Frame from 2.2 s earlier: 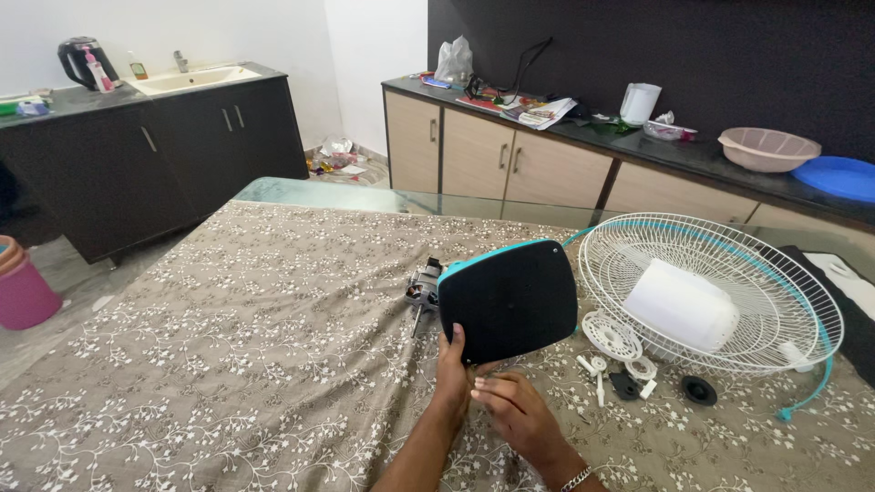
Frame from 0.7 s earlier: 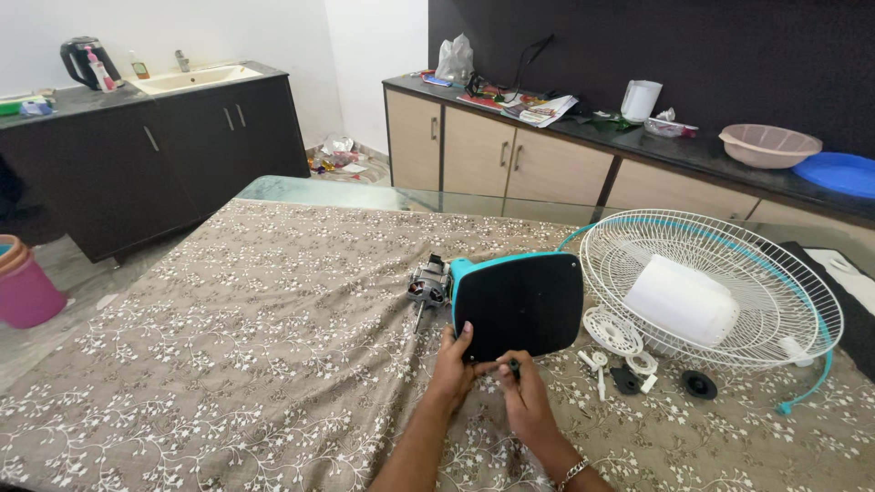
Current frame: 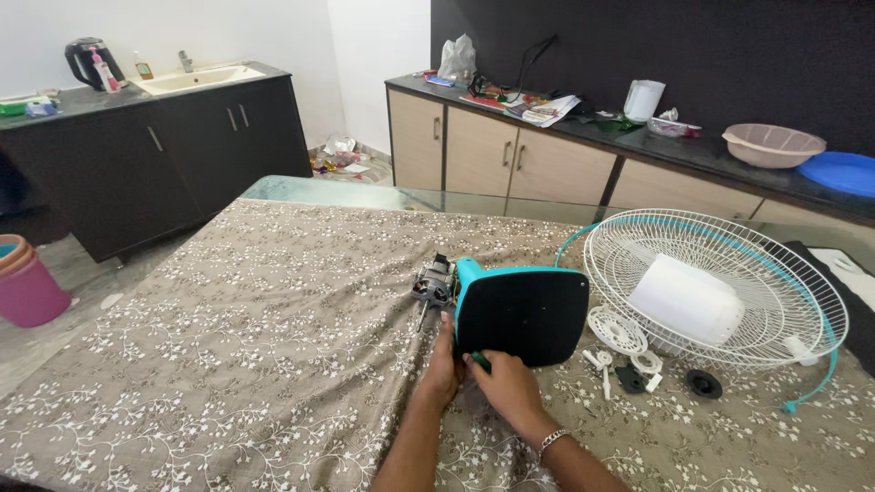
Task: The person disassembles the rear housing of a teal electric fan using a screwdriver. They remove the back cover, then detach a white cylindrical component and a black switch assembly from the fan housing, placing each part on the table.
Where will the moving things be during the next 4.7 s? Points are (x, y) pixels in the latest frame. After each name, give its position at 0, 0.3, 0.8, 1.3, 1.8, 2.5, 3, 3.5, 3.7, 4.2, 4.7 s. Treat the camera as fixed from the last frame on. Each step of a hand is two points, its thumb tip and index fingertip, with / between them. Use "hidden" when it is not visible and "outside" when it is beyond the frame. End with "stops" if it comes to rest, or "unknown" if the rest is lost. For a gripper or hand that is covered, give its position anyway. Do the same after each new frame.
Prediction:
teal fan housing: (499, 272) (498, 273) (498, 274) (498, 275) (499, 274) (498, 274) (494, 254) (488, 285) (494, 286) (502, 285) (480, 284)
black back cover: (522, 317) (521, 320) (519, 320) (520, 321) (519, 320) (518, 321) (497, 307) (497, 333) (507, 334) (514, 333) (517, 340)
green screwdriver: (480, 361) (470, 362) (463, 364) (460, 369) (578, 364) (618, 384) (574, 340) (572, 350) (582, 350) (622, 350) (608, 340)
left hand: (443, 316)/(475, 323) (440, 317)/(475, 326) (444, 320)/(469, 324) (436, 316)/(477, 321) (488, 343)/(469, 325) (487, 342)/(470, 326) (457, 321)/(448, 309) (429, 311)/(432, 308) (441, 316)/(440, 313) (456, 313)/(436, 302) (558, 323)/(575, 290)
right hand: (467, 358)/(482, 376) (465, 371)/(479, 366) (467, 381)/(468, 362) (463, 379)/(463, 361) (564, 372)/(566, 374) (599, 385)/(609, 392) (548, 343)/(563, 322) (544, 356)/(553, 333) (553, 353)/(558, 336) (636, 326)/(606, 335) (615, 341)/(599, 335)

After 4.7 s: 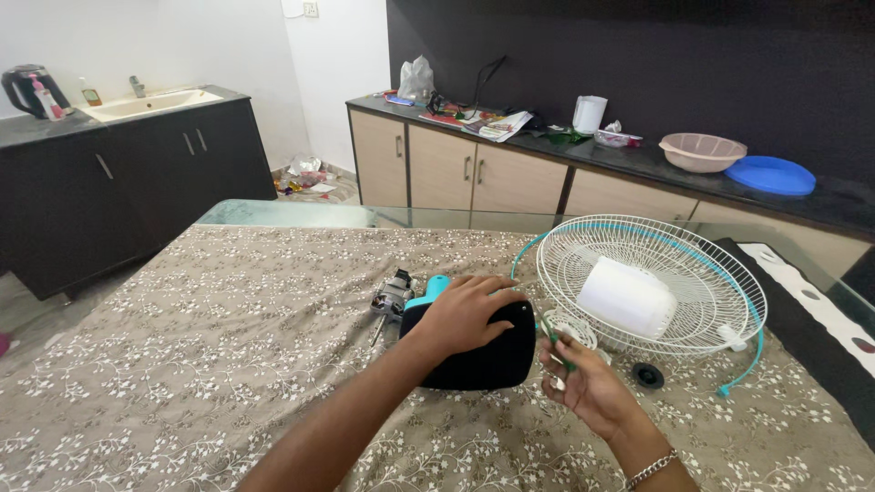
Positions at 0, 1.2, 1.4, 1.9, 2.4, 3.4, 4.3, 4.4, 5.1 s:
green screwdriver: (555, 342) (544, 346) (543, 348) (543, 347) (542, 339) (541, 334) (533, 326) (542, 339) (531, 333)
left hand: (507, 329)/(521, 296) (525, 318)/(524, 304) stops
right hand: (561, 342)/(547, 338) (547, 333)/(528, 341) (546, 334)/(527, 341) (548, 334)/(530, 336) (552, 319)/(541, 325) (534, 348)/(534, 337) (531, 347)/(533, 329) (538, 352)/(530, 337) (530, 356)/(520, 346)

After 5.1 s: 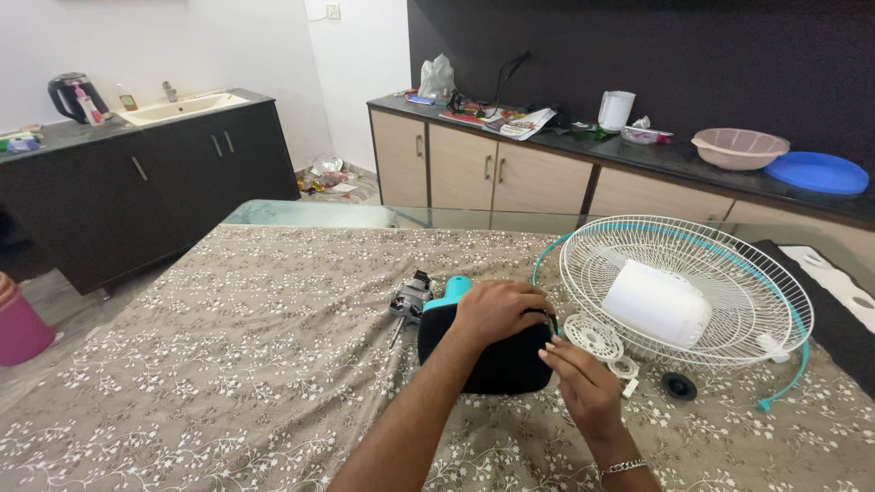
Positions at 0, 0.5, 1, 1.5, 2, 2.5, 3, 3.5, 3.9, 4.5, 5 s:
right hand: (554, 361)/(544, 351) (556, 357)/(565, 336) (542, 360)/(532, 350) (559, 360)/(556, 352) (561, 359)/(557, 346) (562, 360)/(561, 347) (559, 359)/(565, 346) (563, 363)/(564, 347) (561, 364)/(563, 349) (558, 364)/(556, 353) (560, 364)/(565, 353)

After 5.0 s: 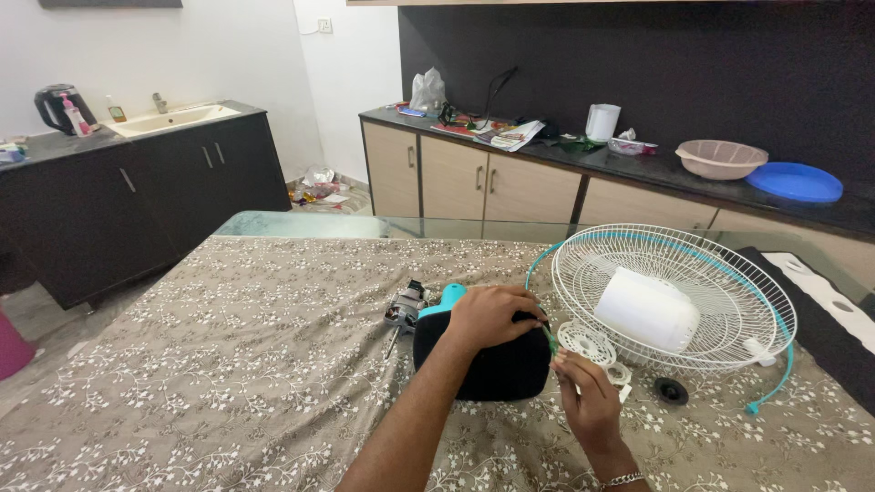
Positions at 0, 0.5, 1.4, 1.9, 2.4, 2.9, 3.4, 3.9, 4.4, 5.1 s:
teal fan housing: (444, 302) (448, 300) (446, 300) (470, 304) (470, 304) (471, 298) (477, 298) (472, 294) (475, 293) (490, 331)
black back cover: (484, 357) (486, 354) (485, 353) (481, 350) (481, 350) (482, 347) (486, 347) (486, 342) (489, 342) (485, 396)
green screwdriver: (552, 343) (587, 352) (605, 350) (588, 373) (585, 412) (606, 409) (617, 415) (636, 435) stops
left hand: (538, 327)/(539, 315) (541, 325)/(543, 314) (540, 328)/(539, 316) (567, 372)/(576, 359) (514, 364)/(500, 345) (455, 372)/(407, 346) (459, 379)/(415, 347) (457, 379)/(419, 358) (458, 373)/(422, 364) (412, 358)/(420, 361)
right hand: (553, 370)/(558, 359) (595, 359)/(608, 339) (592, 344)/(584, 349) (563, 368)/(560, 374) (569, 415)/(569, 407) (598, 421)/(597, 401) (590, 410)/(595, 390) (526, 361)/(556, 353) (528, 358)/(548, 351) (548, 397)/(558, 388)

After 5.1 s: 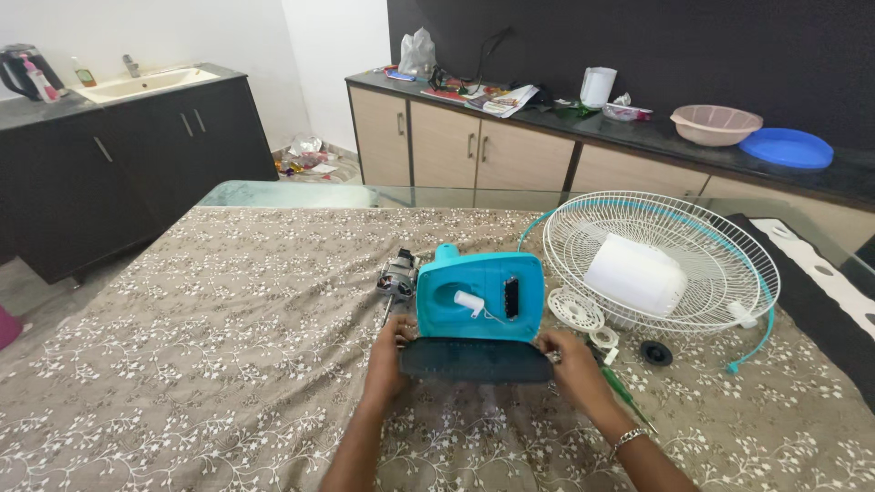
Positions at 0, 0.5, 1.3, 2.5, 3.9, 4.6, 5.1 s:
black back cover: (476, 361) (459, 396) (463, 404) (464, 405) (340, 412) (286, 413) (284, 408)
green screwdriver: (622, 394) (622, 394) (622, 394) (622, 394) (622, 394) (612, 381) (605, 373)
left hand: (403, 326)/(411, 329) (404, 361)/(420, 351) (400, 344)/(406, 333) (409, 347)/(406, 340) (264, 408)/(274, 397) (218, 439)/(213, 433) (377, 338)/(355, 313)
right hand: (537, 359)/(546, 351) (557, 398)/(538, 378) (570, 409)/(560, 402) (515, 374)/(518, 368) (518, 362)/(527, 361) (576, 362)/(582, 356) (598, 385)/(617, 373)

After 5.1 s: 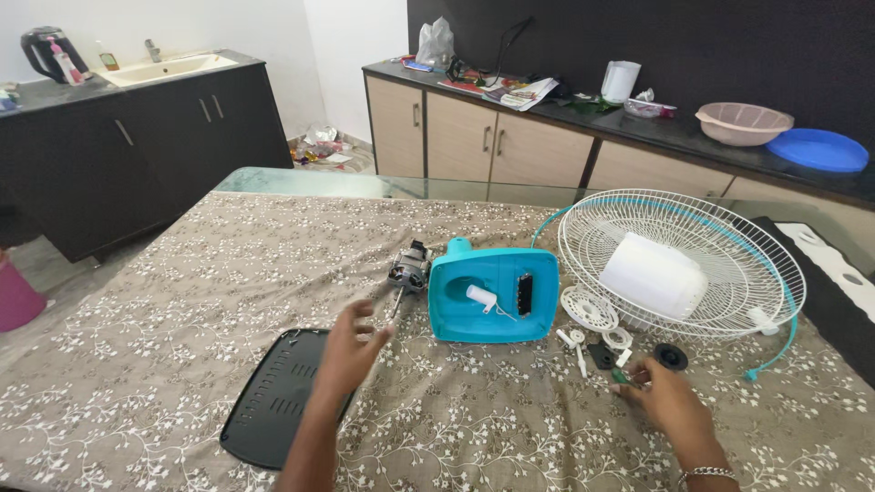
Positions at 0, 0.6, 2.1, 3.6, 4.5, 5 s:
green screwdriver: (622, 377) (614, 344) (501, 362) (491, 359) (509, 356) (502, 340)
left hand: (391, 330)/(370, 304) (443, 316)/(433, 295) (485, 326)/(476, 308) (482, 332)/(481, 324) (442, 305)/(436, 294) (445, 308)/(436, 293)
right hand: (613, 389)/(633, 378) (610, 343)/(603, 338) (498, 342)/(490, 354) (493, 340)/(480, 349) (505, 336)/(494, 350) (499, 344)/(507, 357)

